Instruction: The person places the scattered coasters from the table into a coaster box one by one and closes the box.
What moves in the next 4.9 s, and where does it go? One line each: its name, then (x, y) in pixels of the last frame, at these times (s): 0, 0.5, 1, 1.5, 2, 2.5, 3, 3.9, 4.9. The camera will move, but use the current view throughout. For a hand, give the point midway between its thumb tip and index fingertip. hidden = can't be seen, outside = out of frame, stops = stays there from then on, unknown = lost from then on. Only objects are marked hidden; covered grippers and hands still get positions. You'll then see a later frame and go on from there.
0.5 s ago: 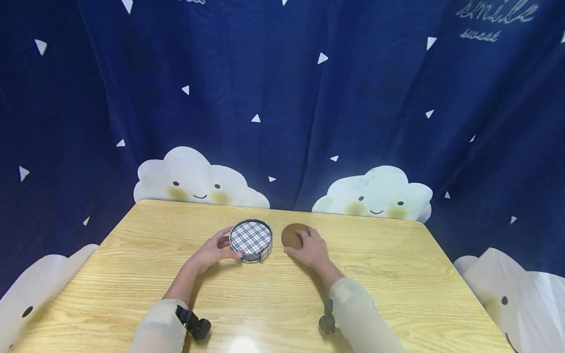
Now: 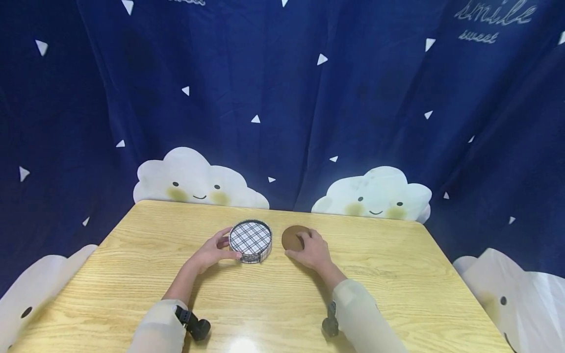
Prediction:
round brown coaster: (296, 238) (296, 239) (297, 242) (297, 243) (292, 238) (277, 234) (260, 231) (247, 232) (246, 233)
right hand: (295, 242) (295, 242) (298, 243) (299, 245) (295, 240) (278, 236) (260, 236) (246, 237) (244, 236)

